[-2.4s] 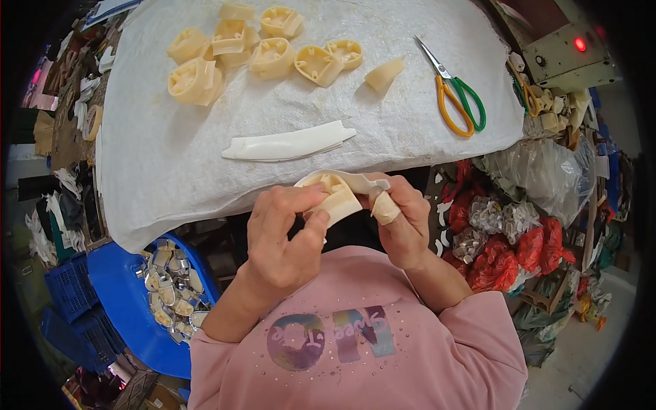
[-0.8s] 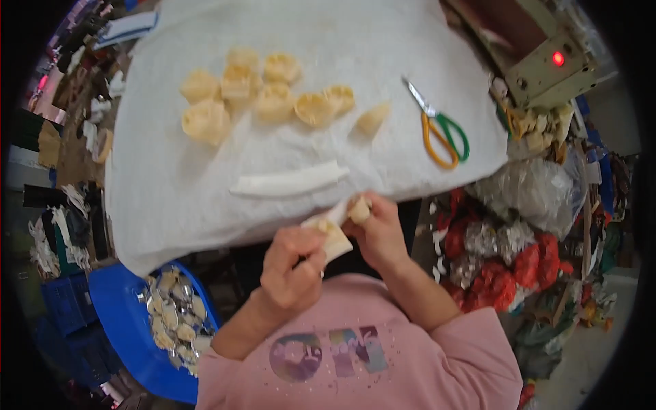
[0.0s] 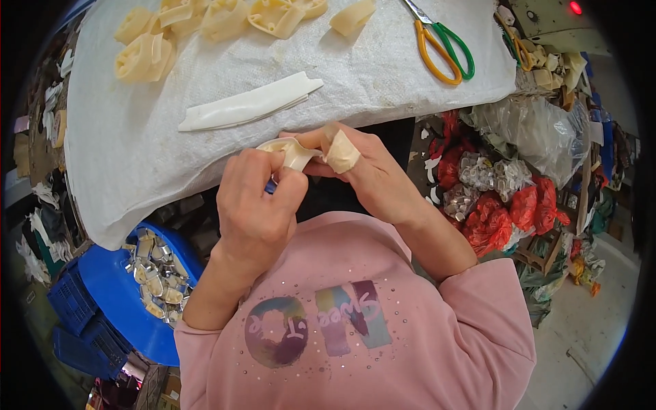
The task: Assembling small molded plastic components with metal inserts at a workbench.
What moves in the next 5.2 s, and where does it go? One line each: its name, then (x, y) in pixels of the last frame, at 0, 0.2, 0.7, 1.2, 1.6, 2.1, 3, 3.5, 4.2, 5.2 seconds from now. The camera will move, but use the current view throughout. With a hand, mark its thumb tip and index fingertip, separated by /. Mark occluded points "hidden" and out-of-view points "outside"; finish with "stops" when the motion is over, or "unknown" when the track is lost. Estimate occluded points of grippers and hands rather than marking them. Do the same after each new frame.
cream plastic heel block: (287, 155) (284, 155) (304, 170) (294, 162) (304, 159) (316, 167) (306, 163) (299, 181) (306, 182) (292, 157)
white and silver wrapping strip: (284, 143) (285, 141) (299, 148) (300, 140) (321, 142) (333, 151) (303, 130) (303, 156) (302, 159) (277, 126)
left hand: (285, 181)/(287, 181) (279, 173)/(274, 176) (291, 187)/(291, 195) (293, 174)/(279, 167) (296, 157)/(285, 153) (314, 162)/(301, 155) (280, 150)/(305, 107) (278, 148)/(297, 121) (269, 141)/(282, 109) (230, 134)/(269, 102)
right hand: (323, 136)/(295, 153) (339, 125)/(303, 141) (305, 188)/(271, 131) (321, 160)/(305, 135) (322, 152)/(313, 134) (363, 96)/(343, 103) (308, 193)/(303, 113) (303, 208)/(287, 137) (289, 152)/(278, 147) (310, 131)/(281, 111)

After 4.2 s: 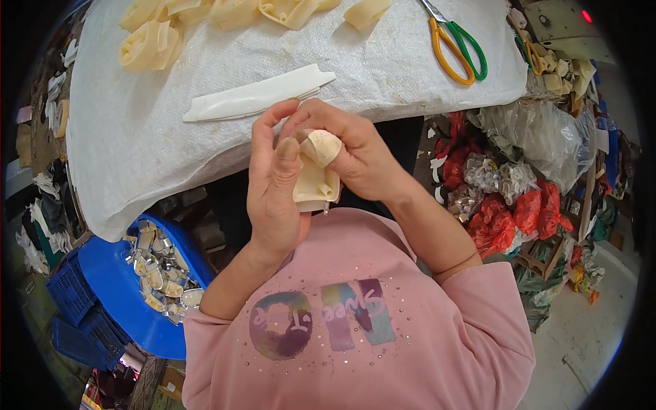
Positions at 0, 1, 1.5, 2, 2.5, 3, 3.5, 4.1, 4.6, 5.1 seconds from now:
cream plastic heel block: (316, 178) (302, 151) (283, 134) (299, 141) (312, 162) (317, 150) (299, 136) (297, 128) (255, 113) (289, 117)
white and silver wrapping strip: (313, 154) (288, 119) (283, 132) (303, 112) (298, 188) (305, 120) (298, 100) (301, 93) (224, 116) (262, 127)
left hand: (280, 134)/(293, 102) (238, 125)/(280, 94) (290, 204)/(253, 88) (292, 158)/(281, 106) (306, 181)/(299, 127) (329, 157)/(299, 127) (316, 134)/(274, 116) (310, 149)/(288, 102) (285, 140)/(252, 73) (229, 114)/(297, 83)
right hand: (299, 146)/(288, 141) (322, 126)/(292, 104) (292, 159)/(294, 108) (335, 97)/(315, 96) (313, 137)/(319, 133) (327, 107)/(308, 109) (313, 124)/(301, 90) (322, 119)/(309, 86) (349, 110)/(352, 65) (318, 128)/(316, 86)

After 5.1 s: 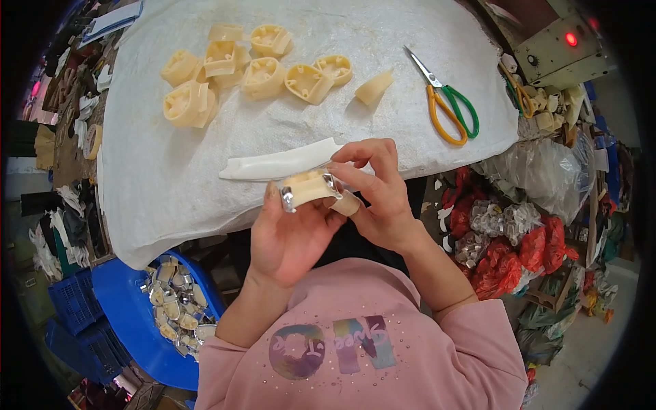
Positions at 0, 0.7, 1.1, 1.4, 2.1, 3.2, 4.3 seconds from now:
cream plastic heel block: (310, 190) (314, 197) (314, 202) (316, 198) (266, 166) (263, 181) (286, 195)
white and silver wrapping strip: (288, 197) (293, 198) (292, 201) (295, 195) (255, 189) (259, 206) (275, 216)
green and orange scissors: (443, 95) (443, 95) (443, 95) (443, 95) (441, 95) (406, 158) (368, 239)
left hand: (263, 186)/(315, 161) (273, 183)/(324, 166) (275, 186)/(325, 170) (281, 183)/(329, 171) (286, 191)/(248, 146) (283, 206)/(250, 155) (304, 213)/(277, 168)
right hand: (332, 197)/(331, 167) (335, 208)/(323, 175) (334, 219)/(321, 189) (331, 209)/(329, 176) (450, 130)/(454, 105) (406, 197)/(415, 145) (370, 262)/(358, 229)

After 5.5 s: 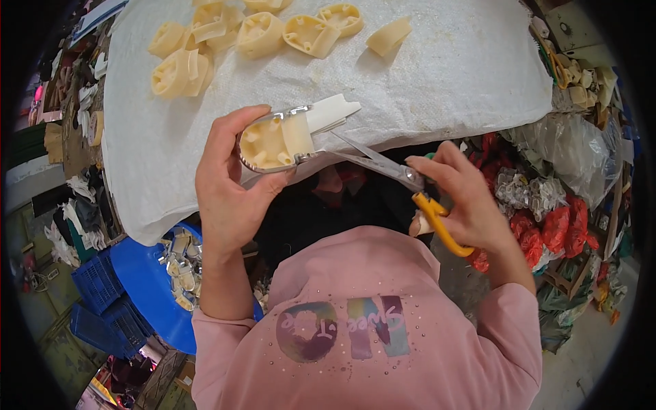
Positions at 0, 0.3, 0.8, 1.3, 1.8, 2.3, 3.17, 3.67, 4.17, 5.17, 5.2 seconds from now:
cream plastic heel block: (275, 141) (284, 150) (293, 151) (306, 151) (312, 142) (388, 114) (398, 103) (401, 104) (400, 103) (286, 151) (268, 161)
white and silver wrapping strip: (254, 167) (255, 170) (266, 171) (278, 169) (282, 156) (367, 130) (387, 116) (386, 117) (386, 116) (293, 169) (276, 177)
green and orange scissors: (418, 189) (416, 183) (417, 189) (420, 186) (425, 184) (523, 137) (497, 111) (530, 103) (490, 81) (480, 55) (480, 53)
left hand: (288, 172)/(260, 112) (282, 184)/(279, 115) (289, 181)/(293, 118) (306, 179)/(312, 120) (323, 174)/(312, 111) (378, 134)/(389, 85) (385, 126)/(405, 82) (384, 124)/(404, 81) (390, 124)/(404, 81) (300, 185)/(274, 126) (284, 191)/(257, 137)
right hand: (408, 220)/(411, 162) (431, 198)/(423, 164) (435, 202)/(428, 172) (441, 204)/(444, 178) (440, 209)/(443, 177) (548, 172)/(528, 112) (490, 119)/(492, 85) (518, 99)/(517, 73) (491, 81)/(488, 56) stops

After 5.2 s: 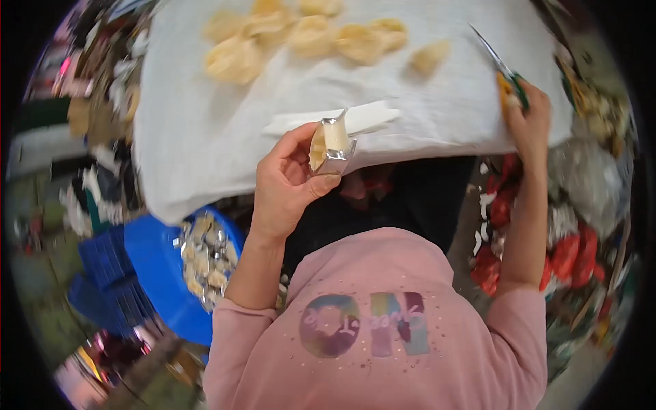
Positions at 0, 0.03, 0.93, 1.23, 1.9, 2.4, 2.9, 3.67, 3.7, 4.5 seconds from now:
cream plastic heel block: (330, 146) (311, 153) hidden hidden hidden hidden hidden hidden hidden hidden
white and silver wrapping strip: (334, 163) (317, 169) hidden hidden hidden hidden hidden hidden hidden hidden
white and silver wrapping strip: (348, 119) (348, 119) (305, 127) (305, 122) (364, 67) (329, 125) (317, 129) (310, 140) (310, 140) (307, 152)
cream plastic heel block: (428, 57) (428, 57) (428, 57) (428, 57) (428, 57) (428, 57) (431, 89) (371, 165) stops
left hand: (341, 177)/(319, 121) (324, 182)/(302, 130) (221, 218)/(207, 205) (281, 181)/(276, 163) (328, 163)/(328, 132) (312, 121)/(343, 105) (294, 130)/(326, 109) (316, 139)/(352, 110) (315, 139)/(351, 110) (317, 151)/(351, 116)
right hand: (514, 95)/(518, 75) (515, 98)/(519, 79) (354, 133)/(341, 115) (357, 127)/(342, 117) (390, 111)/(384, 94) (435, 62)/(443, 67) (441, 102)/(441, 75) (381, 157)/(379, 143) stops

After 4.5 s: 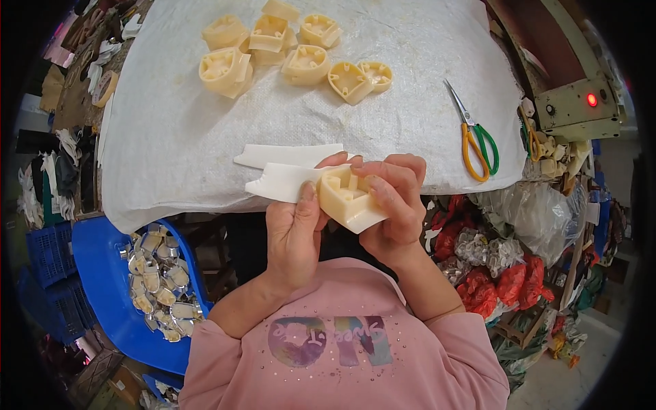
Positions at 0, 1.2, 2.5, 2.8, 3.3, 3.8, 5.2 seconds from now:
white and silver wrapping strip: (305, 183) (324, 187) (330, 203) (339, 204) (334, 215) (355, 168) (354, 193)
cream plastic heel block: (352, 198) (337, 188) (345, 215) (355, 215) (352, 223) (324, 182) (349, 230)
left hand: (308, 182)/(338, 153) (322, 203)/(322, 178) (328, 218)/(325, 209) (343, 214)/(340, 205) (349, 220)/(336, 219) (313, 204)/(314, 202) (332, 248)/(346, 253)
right hand: (363, 193)/(367, 184) (345, 211)/(340, 193) (353, 223)/(347, 209) (365, 220)/(353, 205) (369, 227)/(345, 215) (347, 240)/(340, 201) (362, 165)/(349, 171)

